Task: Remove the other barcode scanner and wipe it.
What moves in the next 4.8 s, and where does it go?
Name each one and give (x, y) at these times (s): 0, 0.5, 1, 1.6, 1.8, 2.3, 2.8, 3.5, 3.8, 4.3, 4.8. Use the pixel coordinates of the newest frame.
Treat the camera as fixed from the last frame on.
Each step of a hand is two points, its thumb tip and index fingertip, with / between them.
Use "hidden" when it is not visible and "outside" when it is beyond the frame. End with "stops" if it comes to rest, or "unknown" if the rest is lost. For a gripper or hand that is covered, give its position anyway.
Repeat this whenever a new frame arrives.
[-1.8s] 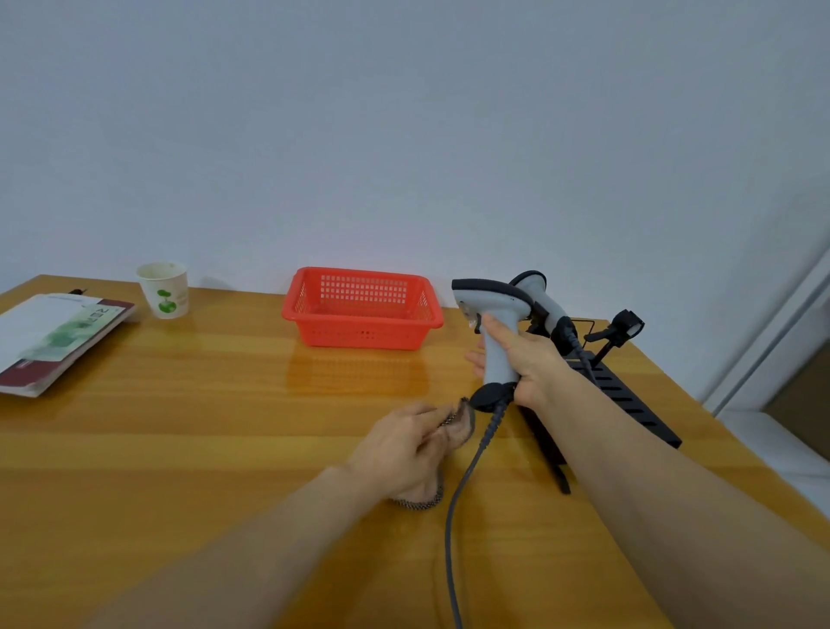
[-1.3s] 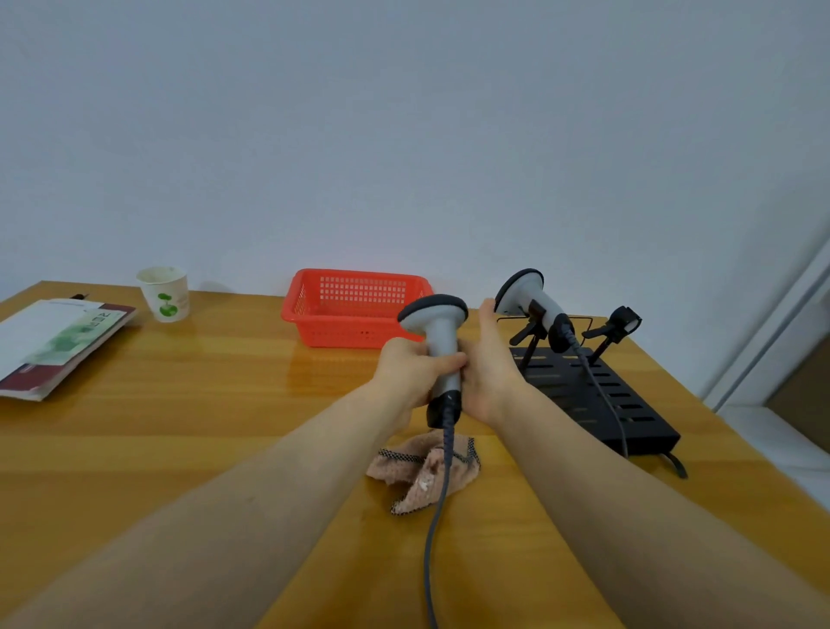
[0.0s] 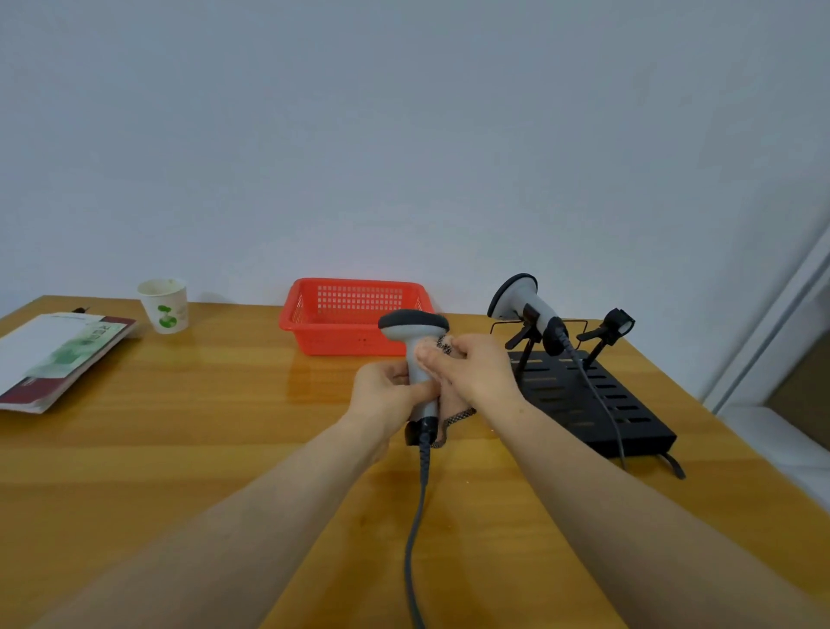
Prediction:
grey corded barcode scanner: (419, 358) (417, 362) (410, 358) (390, 352) (384, 353) (388, 354) (403, 354) (421, 354) (426, 351) (439, 369) (442, 370)
pink cleaning cloth: (451, 399) (449, 401) (438, 409) (422, 375) (423, 376) (434, 380) (442, 418) (463, 465) (458, 385) (465, 391) (467, 396)
left hand: (440, 387)/(436, 375) (439, 389)/(434, 376) (426, 371)/(429, 364) (419, 357)/(405, 368) (420, 357)/(399, 367) (423, 354)/(398, 370) (415, 361)/(417, 364) (424, 358)/(430, 364) (438, 385)/(440, 372) (452, 391)/(447, 373) (454, 387)/(455, 377)
right hand: (418, 344)/(453, 362) (417, 338)/(428, 366) (424, 341)/(409, 356) (399, 378)/(421, 375) (405, 372)/(422, 378) (416, 365)/(424, 373) (439, 372)/(430, 380) (465, 408)/(453, 402) (447, 350)/(435, 335) (447, 337)/(463, 349) (457, 346)/(459, 345)

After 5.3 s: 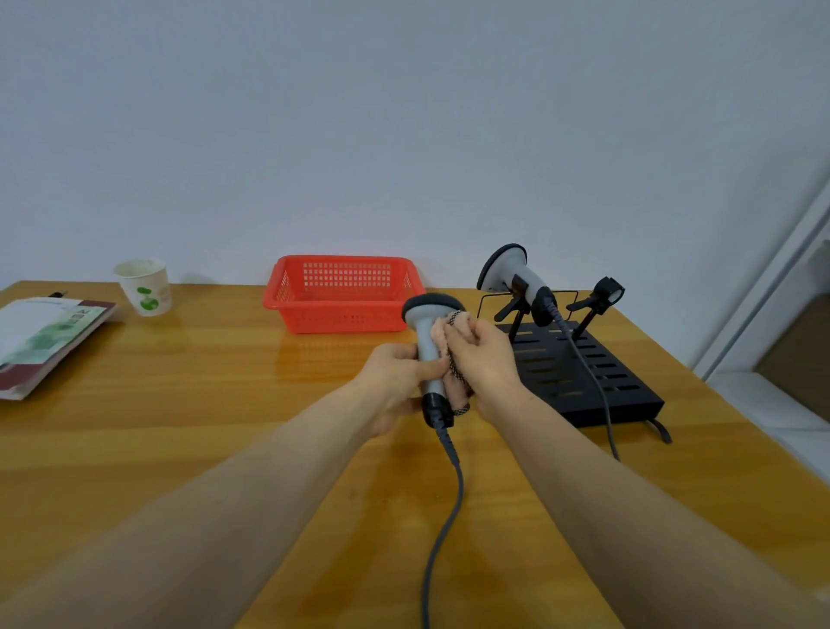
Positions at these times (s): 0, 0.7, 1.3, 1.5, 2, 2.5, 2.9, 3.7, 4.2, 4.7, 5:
grey corded barcode scanner: (429, 346) (415, 334) (428, 341) (421, 339) (411, 341) (405, 339) (401, 335) (406, 330) (419, 332) (418, 338) (414, 343)
pink cleaning cloth: (453, 371) (444, 374) (460, 372) (459, 374) (458, 375) (433, 373) (433, 373) (436, 366) (453, 382) (448, 371) (446, 373)
left hand: (450, 365)/(450, 362) (426, 348)/(425, 351) (430, 356)/(440, 351) (426, 353)/(433, 348) (415, 355)/(422, 356) (410, 354)/(418, 347) (410, 351)/(420, 348) (406, 348)/(418, 343) (418, 354)/(430, 349) (420, 355)/(430, 346) (416, 361)/(428, 355)
right hand: (448, 323)/(445, 331) (431, 363)/(438, 364) (451, 324)/(451, 340) (449, 333)/(442, 348) (464, 326)/(460, 313) (428, 343)/(415, 330) (427, 344)/(413, 330) (429, 342)/(421, 329) (447, 341)/(444, 344) (445, 318)/(434, 326) (442, 314)/(441, 321)

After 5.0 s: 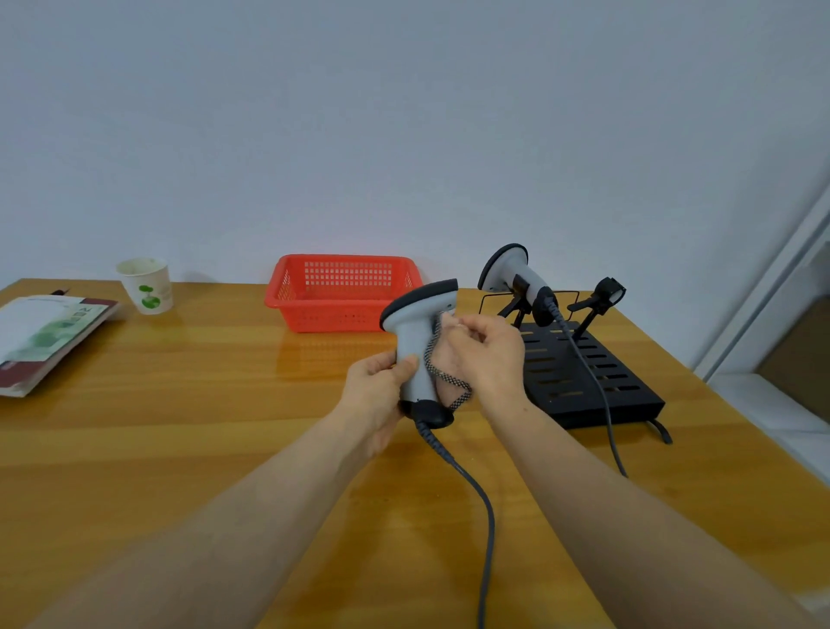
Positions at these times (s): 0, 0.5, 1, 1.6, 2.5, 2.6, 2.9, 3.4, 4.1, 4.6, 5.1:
grey corded barcode scanner: (415, 341) (419, 340) (409, 348) (396, 332) (398, 336) (406, 340) (409, 339) (406, 332) (407, 346) (418, 348) (427, 341)
pink cleaning cloth: (447, 371) (450, 369) (442, 379) (416, 387) (447, 409) (445, 362) (433, 372) (412, 427) (456, 376) (435, 357) (456, 371)
left hand: (418, 359)/(429, 353) (422, 359)/(430, 351) (412, 365)/(416, 352) (398, 350)/(404, 345) (398, 358)/(400, 353) (405, 360)/(411, 355) (406, 359)/(420, 354) (400, 355)/(393, 346) (429, 375)/(416, 379) (446, 386)/(437, 383) (445, 372)/(445, 369)
right hand: (444, 313)/(442, 319) (445, 321)/(446, 315) (430, 336)/(430, 334) (404, 368)/(406, 366) (440, 369)/(443, 368) (444, 334)/(439, 342) (419, 355)/(414, 361) (402, 386)/(403, 393) (441, 352)/(455, 339) (425, 332)/(443, 335) (443, 334)/(448, 337)

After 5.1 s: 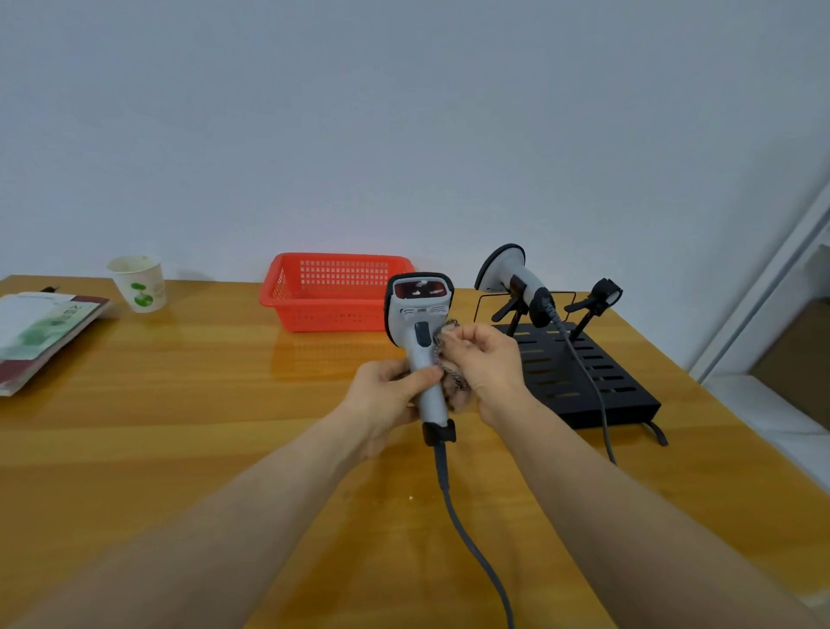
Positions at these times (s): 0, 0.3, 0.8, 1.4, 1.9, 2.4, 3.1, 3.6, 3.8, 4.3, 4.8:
grey corded barcode scanner: (423, 342) (423, 334) (419, 328) (417, 323) (420, 328) (418, 320) (391, 315) (412, 321) (408, 308) (387, 312) (388, 297)
pink cleaning cloth: (451, 372) (452, 360) (447, 356) (449, 360) (448, 348) (449, 349) (412, 383) (452, 422) (463, 389) (439, 408) (421, 412)
left hand: (440, 374)/(440, 371) (443, 360)/(448, 360) (436, 354)/(442, 354) (436, 348)/(450, 355) (436, 354)/(448, 363) (429, 341)/(441, 348) (406, 334)/(410, 347) (425, 340)/(427, 345) (423, 327)/(421, 331) (409, 325)/(393, 335) (404, 316)/(402, 325)
right hand: (439, 335)/(444, 338) (445, 325)/(440, 313) (436, 338)/(427, 328) (434, 323)/(426, 314) (433, 323)/(425, 309) (445, 306)/(439, 307) (389, 378)/(400, 387) (445, 388)/(460, 379) (440, 352)/(448, 332) (423, 391)/(418, 370) (422, 366)/(416, 365)

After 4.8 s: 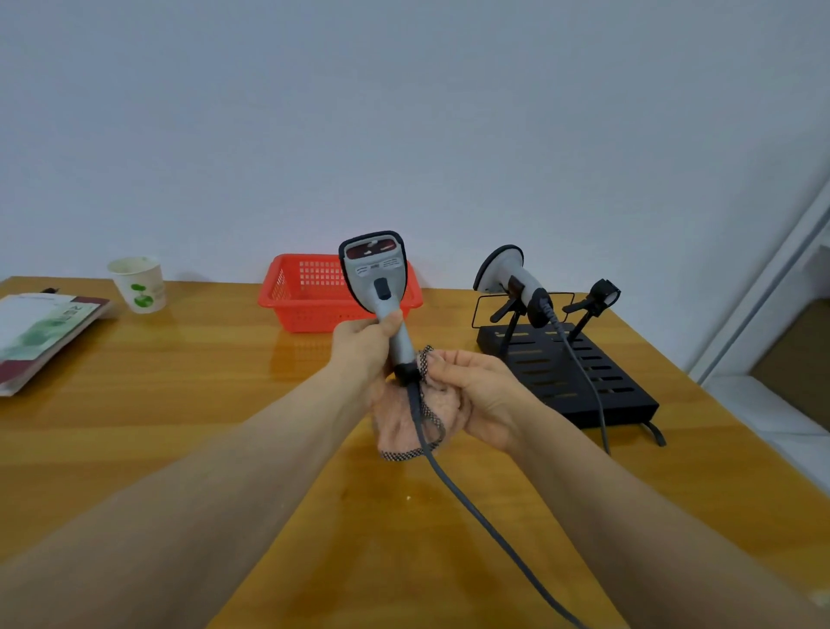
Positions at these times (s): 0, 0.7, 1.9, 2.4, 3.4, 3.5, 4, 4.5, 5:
grey corded barcode scanner: (385, 298) (385, 308) (421, 325) (424, 335) (393, 309) (391, 312) (405, 321) (433, 332) (419, 347)
pink cleaning cloth: (418, 412) (418, 419) (448, 352) (455, 361) (428, 366) (431, 363) (464, 372) (467, 337) (493, 345)
left hand: (402, 317)/(400, 326) (399, 327)/(408, 329) (444, 355)/(450, 346) (439, 358)/(443, 353) (405, 314)/(410, 321) (402, 315)/(416, 319) (418, 329)/(422, 332) (452, 362)/(435, 346) (430, 377)/(416, 346)
right hand: (419, 366)/(413, 366) (429, 364)/(425, 370) (439, 307)/(443, 310) (441, 322)/(441, 331) (428, 334)/(421, 344) (433, 332)/(423, 339) (468, 340)/(463, 347) (457, 316)/(448, 320) (482, 300)/(490, 290)

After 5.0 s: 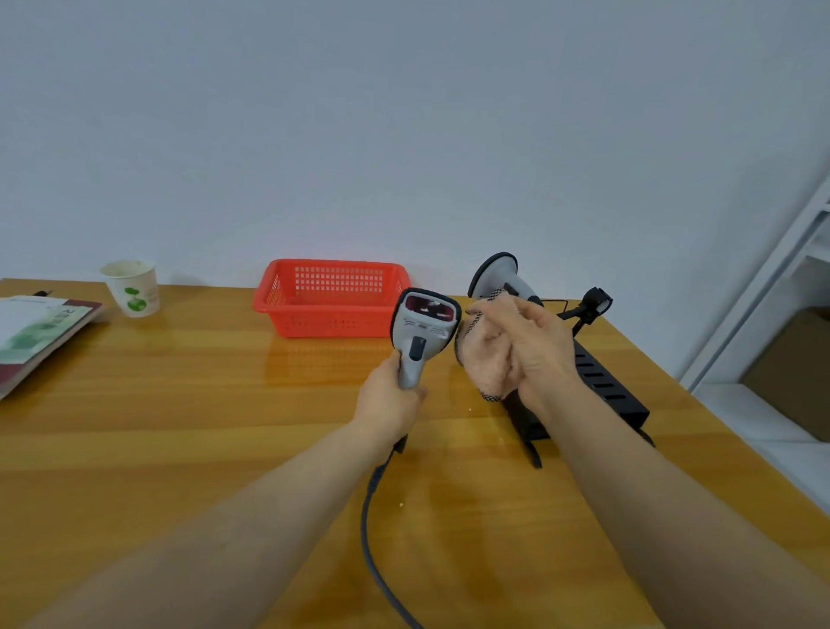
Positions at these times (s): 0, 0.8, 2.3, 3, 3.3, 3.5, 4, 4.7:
grey corded barcode scanner: (415, 354) (420, 370) (405, 363) (368, 362) (364, 366) (368, 367) (380, 369) (384, 373)
pink cleaning cloth: (488, 353) (485, 375) (473, 384) (482, 384) (478, 440) (478, 450) (473, 398) (464, 420)
left hand: (425, 383)/(412, 353) (439, 394)/(422, 384) (423, 388)/(409, 377) (391, 384)/(369, 384) (389, 389)/(370, 385) (392, 395)/(374, 389) (401, 404)/(391, 395) (405, 401)/(392, 389)
right hand: (477, 308)/(485, 298) (478, 327)/(497, 354) (473, 333)/(480, 349) (480, 351)/(464, 349) (493, 409)/(486, 376) (443, 443)/(463, 420) (454, 315)/(450, 314) (443, 330)/(436, 328)

